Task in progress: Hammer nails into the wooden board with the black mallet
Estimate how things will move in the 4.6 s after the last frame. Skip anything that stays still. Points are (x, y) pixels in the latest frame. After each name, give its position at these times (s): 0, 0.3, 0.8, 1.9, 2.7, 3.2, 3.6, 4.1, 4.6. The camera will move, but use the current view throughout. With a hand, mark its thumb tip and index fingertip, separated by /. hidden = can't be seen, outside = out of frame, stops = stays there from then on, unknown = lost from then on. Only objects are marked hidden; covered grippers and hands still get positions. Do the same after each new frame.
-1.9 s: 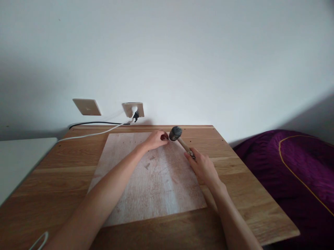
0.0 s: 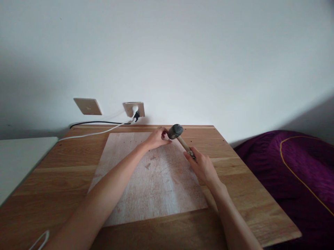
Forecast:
small metal nail: (169, 139) (169, 139) (169, 139) (169, 139) (169, 139) (169, 139) (170, 138) (170, 138) (169, 129)
left hand: (170, 142)/(168, 136) (170, 142)/(169, 136) (169, 140)/(169, 139) (172, 142)/(169, 138) (172, 140)/(171, 141) (171, 140)/(169, 141) (173, 145)/(169, 134) (172, 141)/(169, 140) (170, 130)/(167, 131)

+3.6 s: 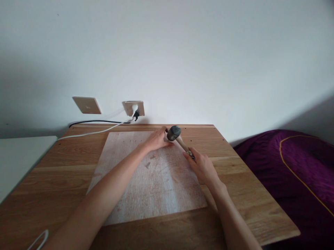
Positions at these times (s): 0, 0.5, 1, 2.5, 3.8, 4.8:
small metal nail: (169, 138) (169, 137) (169, 129) (153, 142) (163, 135) (163, 135)
left hand: (172, 144)/(169, 133) (171, 141)/(168, 139) (169, 129)/(167, 130) (151, 144)/(152, 143) (162, 139)/(164, 138) (162, 139)/(164, 138)

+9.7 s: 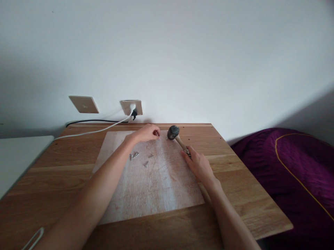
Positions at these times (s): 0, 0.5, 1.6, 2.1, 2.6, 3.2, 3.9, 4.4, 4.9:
black mallet with wooden handle: (181, 144) (181, 144) (182, 143) (178, 141) (179, 143) (179, 158) (179, 166) (174, 163) (167, 168)
pale wooden board: (145, 170) (145, 170) (145, 170) (145, 170) (141, 174) (134, 191) stops
small metal nail: (159, 136) (159, 137) (162, 138) (158, 138) (157, 139) (153, 149) stops
left hand: (158, 138)/(159, 138) (157, 138)/(160, 138) (162, 140)/(160, 138) (159, 139)/(158, 139) (157, 140)/(158, 139) (154, 152)/(154, 150) (153, 152)/(154, 151) (156, 154)/(153, 149) (156, 157)/(156, 143)
right hand: (183, 152)/(185, 151) (183, 152)/(185, 151) (183, 151)/(185, 152) (182, 151)/(183, 151) (181, 151)/(181, 147) (176, 165)/(182, 170) (174, 171)/(180, 180) (168, 170)/(173, 179) (162, 175)/(166, 178)

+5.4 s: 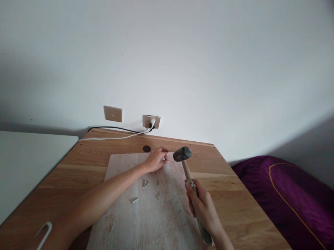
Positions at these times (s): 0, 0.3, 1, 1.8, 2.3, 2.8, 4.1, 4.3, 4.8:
black mallet with wooden handle: (189, 178) (181, 177) (182, 177) (224, 200) (212, 193) (201, 193) (191, 187) (190, 194) (191, 200)
small metal nail: hidden hidden (138, 176) (138, 173) (149, 163) (157, 155) (160, 159) stops
left hand: (168, 162)/(167, 161) (169, 168)/(169, 153) (164, 165)/(168, 153) (135, 177)/(140, 174) (145, 167)/(148, 166) (155, 158)/(157, 158) (158, 161)/(160, 161) stops
right hand: (186, 183)/(185, 186) (179, 182)/(178, 186) (180, 184)/(179, 186) (221, 196)/(218, 192) (203, 190)/(202, 193) (201, 200)/(199, 199) (180, 178)/(187, 183) (180, 193)/(182, 191) (194, 219)/(192, 211)

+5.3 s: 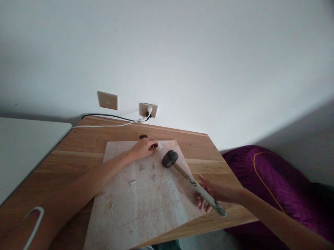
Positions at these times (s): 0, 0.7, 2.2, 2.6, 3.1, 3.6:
black mallet with wooden handle: (189, 179) (188, 180) (188, 175) (187, 178) (198, 168) hidden
right hand: (198, 174)/(198, 201) (198, 173)/(190, 194) (190, 174)/(198, 194) (189, 177)/(197, 195) (195, 178)/(210, 187) unknown

